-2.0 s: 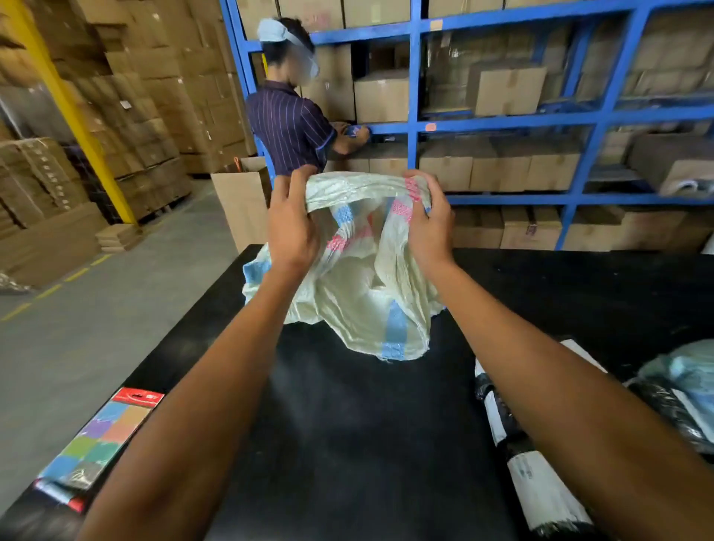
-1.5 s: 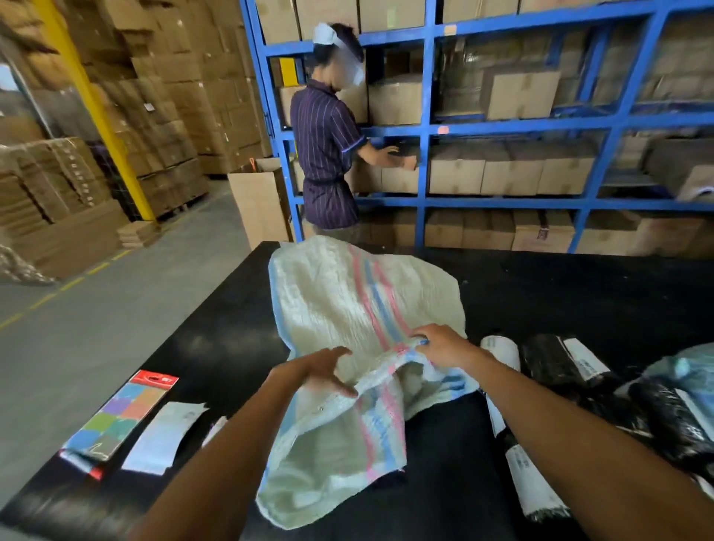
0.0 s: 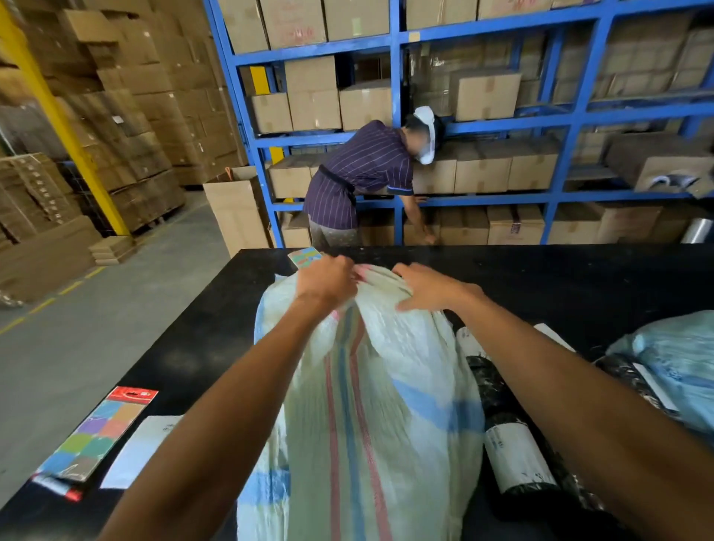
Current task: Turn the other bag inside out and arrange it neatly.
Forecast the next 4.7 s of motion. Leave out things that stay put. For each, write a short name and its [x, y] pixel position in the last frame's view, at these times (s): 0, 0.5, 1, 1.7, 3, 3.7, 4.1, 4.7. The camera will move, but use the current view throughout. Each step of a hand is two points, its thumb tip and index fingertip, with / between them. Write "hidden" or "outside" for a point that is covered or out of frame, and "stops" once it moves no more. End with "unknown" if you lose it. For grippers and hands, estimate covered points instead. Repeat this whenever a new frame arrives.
pale woven sack with pink and blue stripes: [363, 407] [373, 392] [368, 407] [378, 373] [403, 377] [383, 338] [346, 245] [327, 346]
left hand: [347, 273]/[347, 268] [374, 289]/[390, 228] [348, 280]/[348, 263] [337, 220]/[342, 201] [367, 263]/[377, 255] [356, 237]/[362, 232] [320, 103]/[320, 78] [301, 279]/[303, 250]
right hand: [393, 310]/[393, 280] [388, 269]/[377, 274] [411, 295]/[411, 309] [417, 271]/[414, 272] [394, 313]/[391, 290] [383, 270]/[383, 265] [453, 173]/[448, 148] [396, 278]/[393, 284]

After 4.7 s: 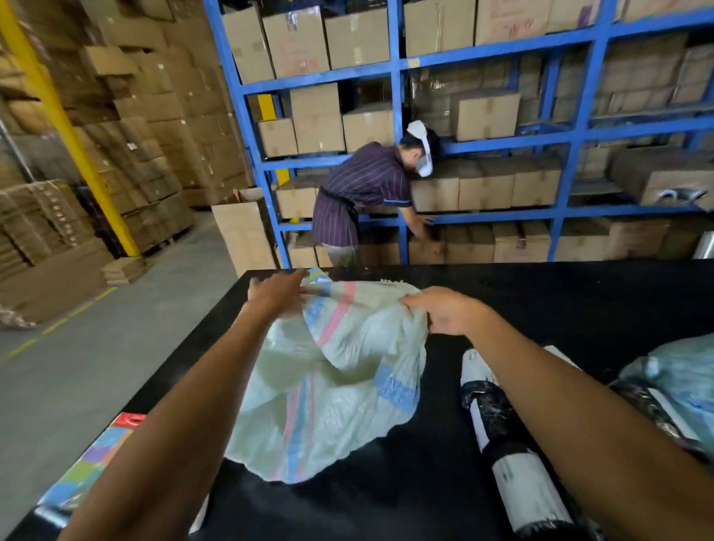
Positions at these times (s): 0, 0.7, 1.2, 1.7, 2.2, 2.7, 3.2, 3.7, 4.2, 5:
pale woven sack with pink and blue stripes: [329, 374] [348, 351] [354, 353] [362, 375] [363, 368] [404, 398] [395, 399] [394, 354] [367, 324] [369, 362]
left hand: [303, 306]/[305, 276] [315, 257]/[318, 225] [341, 237]/[347, 232] [310, 244]/[315, 192] [339, 222]/[344, 201] [380, 301]/[417, 241] [334, 324]/[352, 247] [331, 257]/[333, 248] [296, 316]/[299, 291] [328, 291]/[333, 278]
right hand: [398, 303]/[396, 309] [424, 263]/[420, 269] [418, 276]/[420, 261] [407, 289]/[392, 283] [412, 286]/[407, 285] [403, 315]/[388, 298] [420, 308]/[409, 315] [408, 288]/[419, 284] [395, 286]/[395, 273] [421, 317]/[426, 323]

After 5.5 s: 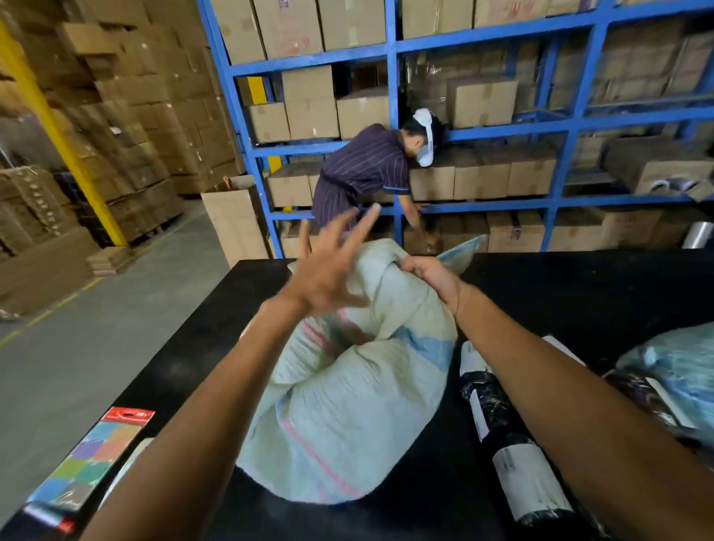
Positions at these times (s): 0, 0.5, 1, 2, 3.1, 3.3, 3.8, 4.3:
pale woven sack with pink and blue stripes: [351, 374] [340, 353] [400, 392] [366, 392] [348, 391] [355, 416] [347, 403] [360, 404]
left hand: [367, 298]/[369, 207] [300, 228]/[306, 208] [345, 240]/[350, 220] [332, 262]/[318, 256] [351, 282]/[362, 214] [405, 313]/[422, 258] [329, 254]/[321, 254] [355, 306]/[364, 222]
right hand: [395, 271]/[383, 277] [405, 314]/[393, 319] [398, 265]/[390, 281] [380, 315]/[390, 275] [431, 308]/[411, 313] [415, 280]/[401, 294] [393, 348]/[414, 295] [413, 305]/[405, 298]

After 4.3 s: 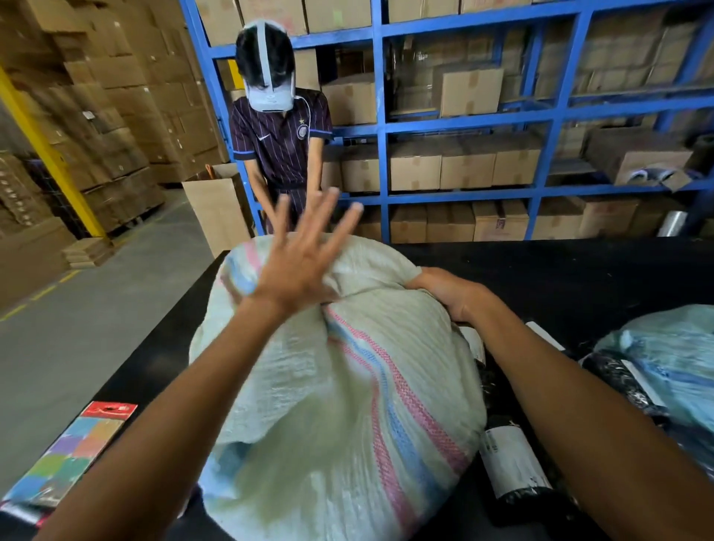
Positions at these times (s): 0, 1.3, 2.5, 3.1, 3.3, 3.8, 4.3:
pale woven sack with pink and blue stripes: [346, 390] [347, 427] [332, 427] [344, 415] [338, 409] [333, 413] [337, 431]
right hand: [398, 291]/[390, 284] [423, 317]/[423, 319] [354, 329]/[367, 329] [438, 432]/[453, 404] [445, 407]/[448, 380] [352, 428]/[348, 423] [374, 473]/[395, 464]

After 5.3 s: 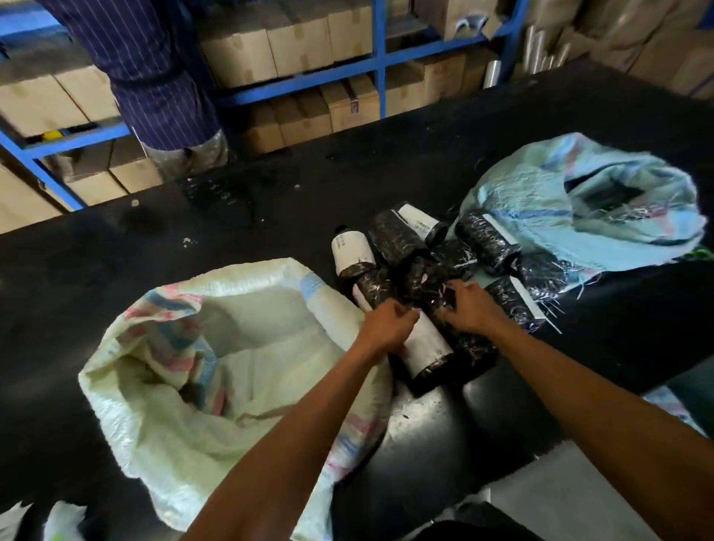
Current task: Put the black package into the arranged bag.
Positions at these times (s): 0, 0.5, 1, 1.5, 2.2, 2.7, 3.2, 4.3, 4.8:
black wrapped package with white label: [422, 348] [430, 331] [264, 341] [231, 357] [239, 382] [255, 322] stops
black wrapped package with white label: [466, 335] [482, 323] [371, 322] [306, 372] [314, 327] [302, 320] stops
black wrapped package with white label: [376, 290] [376, 290] [376, 290] [376, 290] [376, 290] [376, 290] [383, 297] [233, 362] [229, 391]
black wrapped package with white label: [517, 305] [517, 305] [517, 305] [517, 305] [517, 305] [517, 305] [515, 306] [301, 356] [364, 369]
left hand: [416, 312]/[406, 317] [447, 307]/[401, 291] [251, 317]/[281, 322] [230, 331]/[210, 329] [254, 363]/[231, 334] [269, 319]/[263, 295] [385, 275]/[362, 265] [233, 356]/[215, 333] [246, 409]/[216, 410]
right hand: [439, 312]/[451, 287] [443, 310]/[453, 283] [349, 295]/[351, 317] [300, 331]/[316, 308] [291, 317]/[315, 318] [324, 336]/[326, 325] [482, 294]/[489, 268] [285, 371]/[284, 332] [336, 339]/[361, 328]

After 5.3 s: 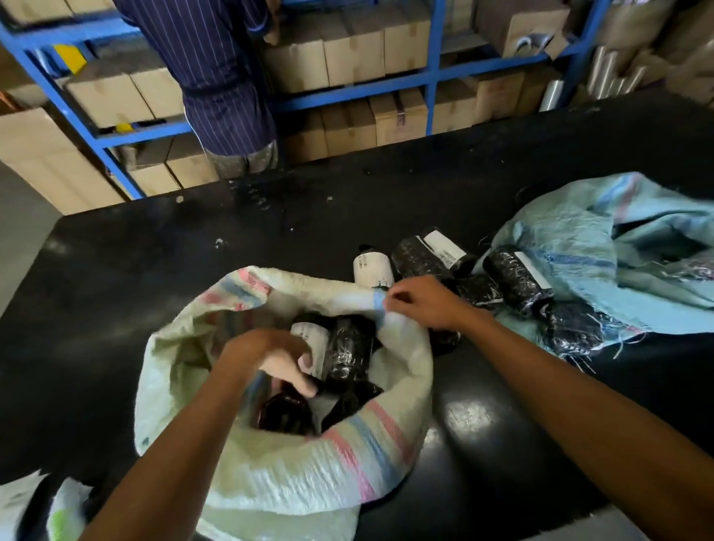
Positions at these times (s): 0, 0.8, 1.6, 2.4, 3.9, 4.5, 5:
black wrapped package: [444, 337] [460, 335] [245, 375] [246, 355] hidden hidden hidden
black wrapped package: [575, 328] [563, 336] [317, 367] [328, 386] stops
black wrapped package with white label: [373, 269] [373, 269] [373, 269] [374, 274] [242, 355] stops
large black wrapped package with white label: [417, 260] [417, 260] [417, 260] [417, 262] [299, 361] [294, 328] [308, 341]
left hand: [315, 393]/[312, 380] [469, 318]/[451, 316] [246, 350]/[251, 349] [371, 256]/[365, 253] [230, 277]/[215, 264] [294, 300]/[300, 297] [335, 314]/[334, 306]
right hand: [385, 304]/[389, 313] [537, 324]/[573, 318] [316, 353]/[321, 336] [406, 273]/[428, 237] [293, 362]/[290, 334] [319, 303]/[326, 289] [369, 276]/[367, 278]

